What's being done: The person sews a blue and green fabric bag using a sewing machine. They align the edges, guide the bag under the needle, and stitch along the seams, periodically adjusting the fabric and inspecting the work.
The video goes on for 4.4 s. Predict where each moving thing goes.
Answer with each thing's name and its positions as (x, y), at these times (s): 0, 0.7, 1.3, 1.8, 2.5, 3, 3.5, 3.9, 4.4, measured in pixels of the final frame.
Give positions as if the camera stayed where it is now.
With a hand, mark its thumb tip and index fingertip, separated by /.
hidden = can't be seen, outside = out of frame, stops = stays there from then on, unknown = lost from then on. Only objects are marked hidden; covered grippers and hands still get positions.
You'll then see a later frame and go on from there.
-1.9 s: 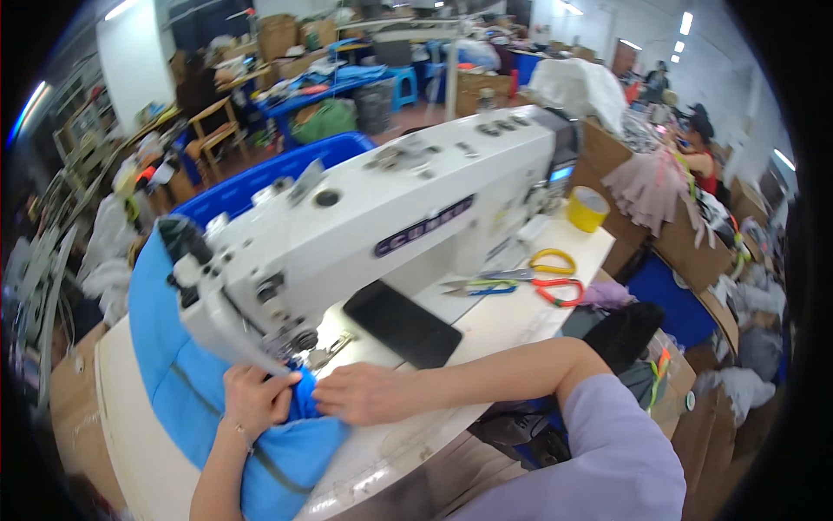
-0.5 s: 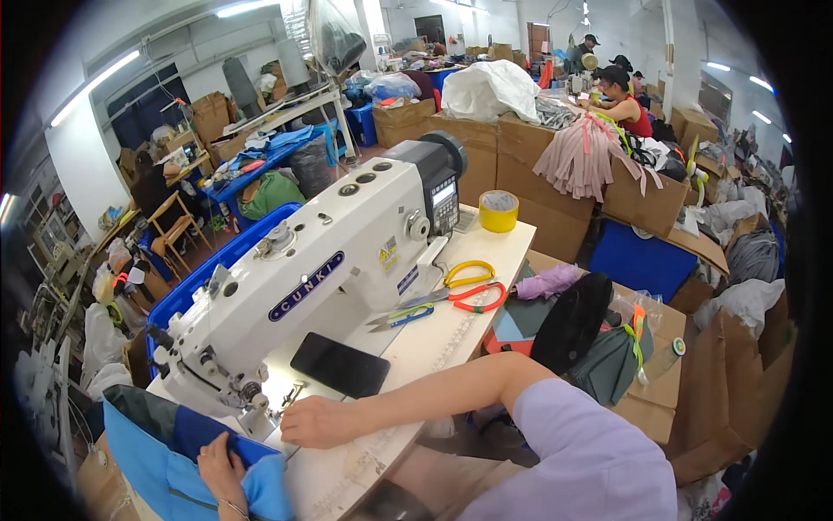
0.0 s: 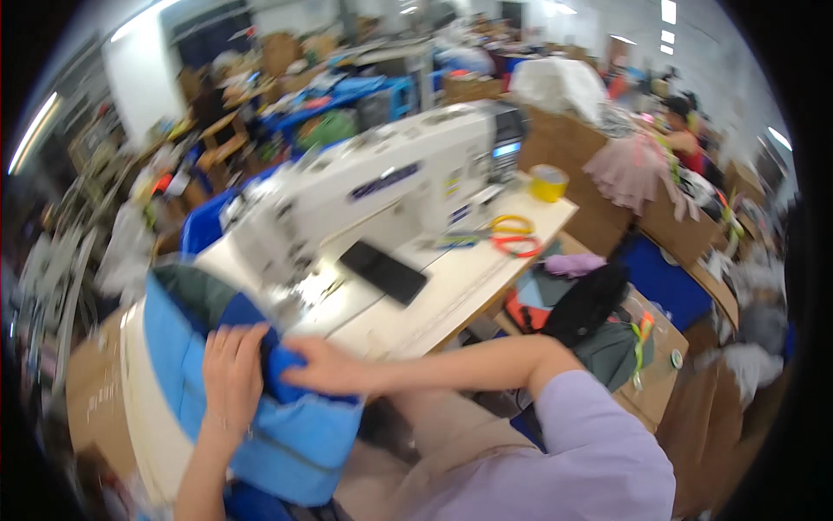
blue and green fabric bag: (247, 391) (292, 440) (290, 435) (305, 420) (227, 349) (190, 344) (184, 352) (192, 361) (176, 393)
left hand: (254, 348)/(263, 327) (283, 373)/(294, 352) (282, 374)/(293, 358) (303, 378)/(297, 334) (115, 268)/(121, 254) (59, 261)/(64, 269) (201, 365)/(178, 357) (172, 373)/(171, 383) (88, 406)/(97, 386)
right hand: (281, 376)/(275, 355) (354, 374)/(347, 387) (356, 369)/(354, 366) (354, 361)/(344, 349) (325, 264)/(304, 233) (300, 367)/(280, 352) (321, 372)/(307, 363) (303, 396)/(288, 371) (287, 433)/(240, 397)

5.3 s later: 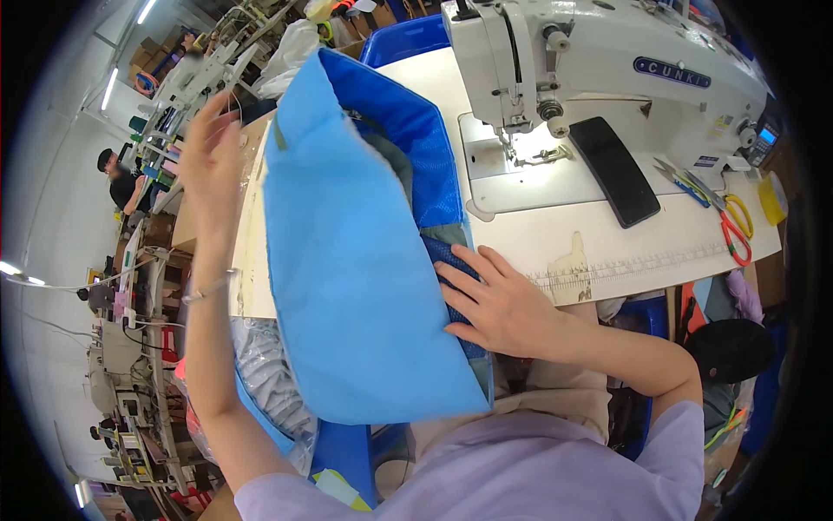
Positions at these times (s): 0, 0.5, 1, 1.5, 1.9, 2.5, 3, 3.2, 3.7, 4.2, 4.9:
blue and green fabric bag: (371, 247) (392, 240) (407, 223) (409, 222) (400, 214) (395, 217) (395, 214) (399, 219) (404, 207) (406, 203) (399, 203)
left hand: (233, 123)/(226, 94) (466, 202)/(479, 158) (481, 174)/(480, 147) (480, 177)/(468, 156) (453, 216)/(450, 163) (413, 226)/(419, 179) (399, 210)/(398, 183) (433, 176)/(411, 194) (459, 194)/(473, 186) (478, 199)/(479, 191) (506, 197)/(491, 225)
right hand: (449, 330)/(441, 283) (475, 331)/(471, 281) (480, 310)/(479, 259) (484, 317)/(478, 279) (478, 331)/(473, 290) (476, 329)/(470, 287) (494, 298)/(490, 262) (502, 285)/(496, 252) (524, 186)/(525, 186) (511, 200)/(504, 199) (517, 220)/(508, 199)

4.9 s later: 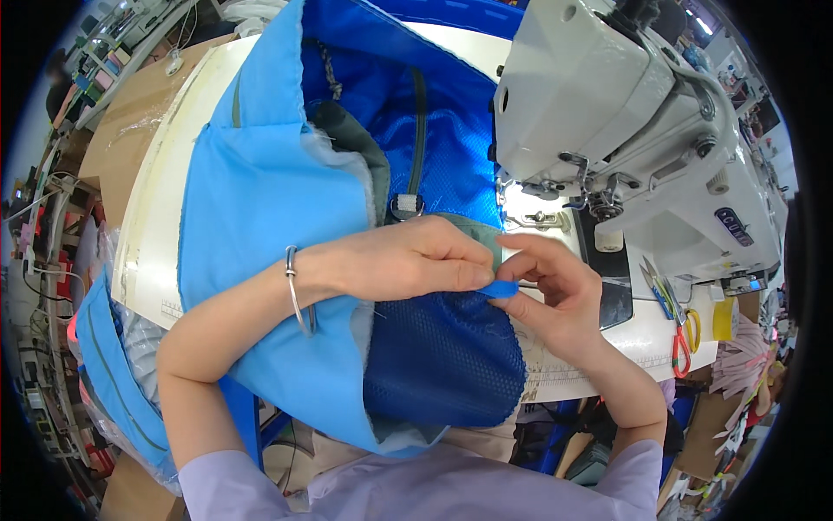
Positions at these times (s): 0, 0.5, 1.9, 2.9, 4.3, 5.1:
blue and green fabric bag: (345, 228) (345, 228) (356, 266) (345, 258) (360, 225) (360, 229)
left hand: (496, 278)/(459, 297) (486, 273)/(489, 258) (464, 221)/(450, 212) (441, 231)/(470, 220) (447, 211)/(495, 198) (443, 207)/(476, 190)
right hand: (492, 299)/(492, 270) (501, 282)/(513, 277) (470, 368)/(478, 350) (456, 373)/(475, 346) (505, 309)/(513, 298) (500, 301)/(509, 294)

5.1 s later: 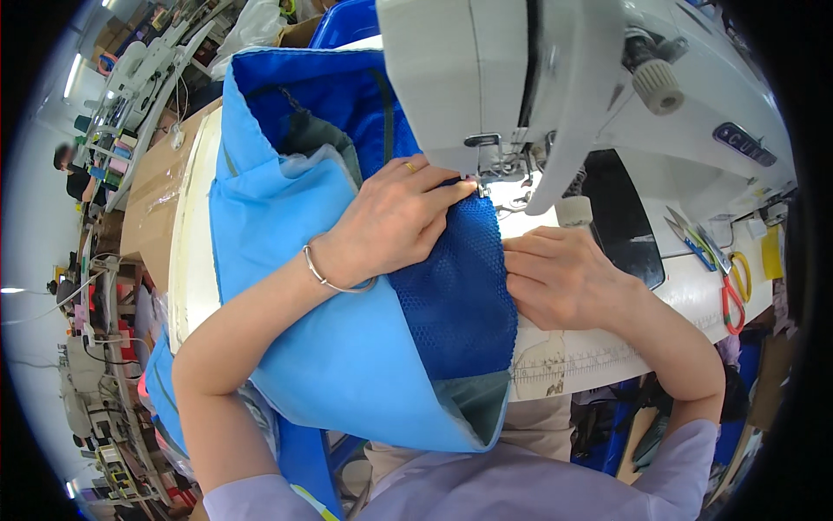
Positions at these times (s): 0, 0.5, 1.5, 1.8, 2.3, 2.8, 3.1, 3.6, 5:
blue and green fabric bag: (358, 254) (345, 260) (352, 278) (354, 278) (352, 276) (356, 273) (356, 275) (353, 264) (353, 256)
left hand: (435, 212)/(463, 187) (427, 215)/(467, 200) (430, 317)/(476, 307) (439, 314)/(481, 304) (461, 315)/(443, 304) (472, 312)/(456, 308) (471, 300)/(483, 283) (460, 287)/(488, 273) (476, 255)/(460, 267)
right hand: (512, 294)/(518, 285) (504, 329)/(498, 311) (464, 443)/(460, 430) (463, 442)/(465, 430) (460, 440)/(452, 429) (491, 382)/(492, 350) (493, 384)/(492, 354) (513, 358)/(505, 329) (503, 314)/(495, 301)

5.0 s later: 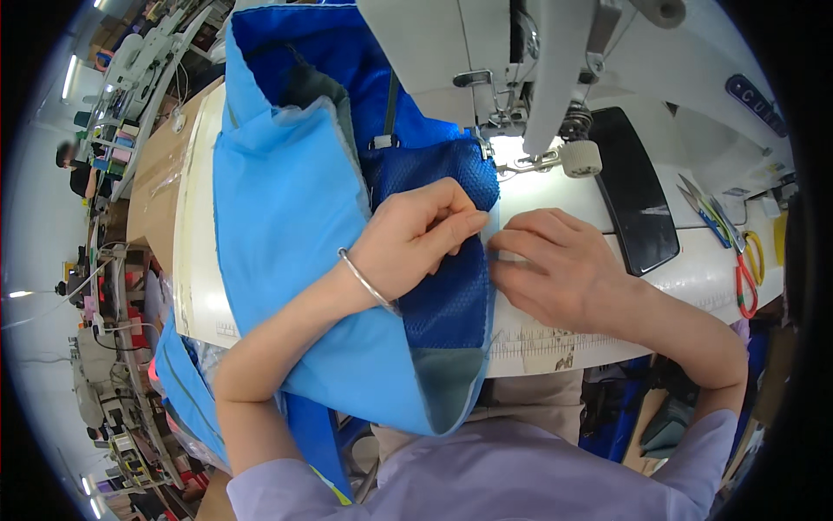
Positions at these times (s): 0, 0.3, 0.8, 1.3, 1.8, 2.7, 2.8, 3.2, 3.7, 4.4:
blue and green fabric bag: (351, 221) (354, 221) (356, 218) (353, 220) (351, 219) (347, 211) (344, 206) (350, 205) (349, 183) (344, 188)
left hand: (480, 218)/(464, 232) (482, 221)/(463, 234) (488, 241)/(467, 244) (477, 248)/(459, 248) (473, 238)/(461, 246) (416, 243)/(465, 205) (412, 238)/(462, 205) (433, 264)/(482, 218) (423, 213)/(476, 174) (421, 253)/(471, 234)
right hand: (510, 281)/(501, 267) (492, 274)/(498, 263) (489, 290)/(497, 276) (495, 308)/(488, 290) (510, 274)/(501, 255) (511, 279)/(505, 259) (514, 280)/(506, 258) (532, 285)/(521, 265) (525, 262)/(511, 234) (518, 285)/(509, 265)

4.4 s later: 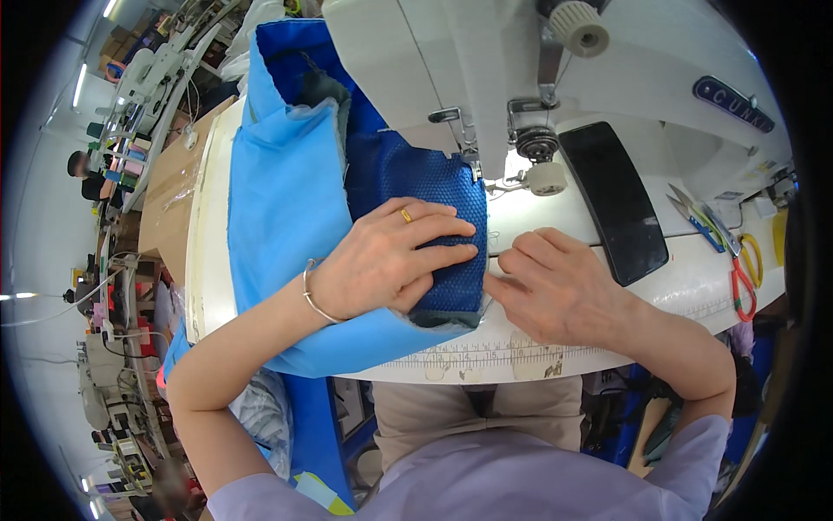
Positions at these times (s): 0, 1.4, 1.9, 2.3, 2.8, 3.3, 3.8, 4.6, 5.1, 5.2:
blue and green fabric bag: (349, 208) (357, 239) (371, 245) (361, 240) (356, 225) (358, 216) (352, 178) (344, 159) (243, 277) (277, 283)
left hand: (420, 269)/(467, 250) (430, 245)/(471, 219) (436, 234)/(460, 220) (440, 238)/(461, 222) (433, 285)/(467, 252) (438, 288)/(477, 256) (447, 214)/(480, 197) (274, 159)/(277, 156) (134, 412)/(104, 353) (200, 388)/(195, 324)
right hand: (512, 298)/(503, 279) (485, 355)/(489, 341) (487, 347)/(488, 330) (493, 298)/(494, 284) (504, 314)/(508, 306) (503, 318)/(504, 302) (502, 275)/(501, 254) (457, 234)/(475, 190) (421, 334)/(419, 283) (425, 370)/(415, 340)

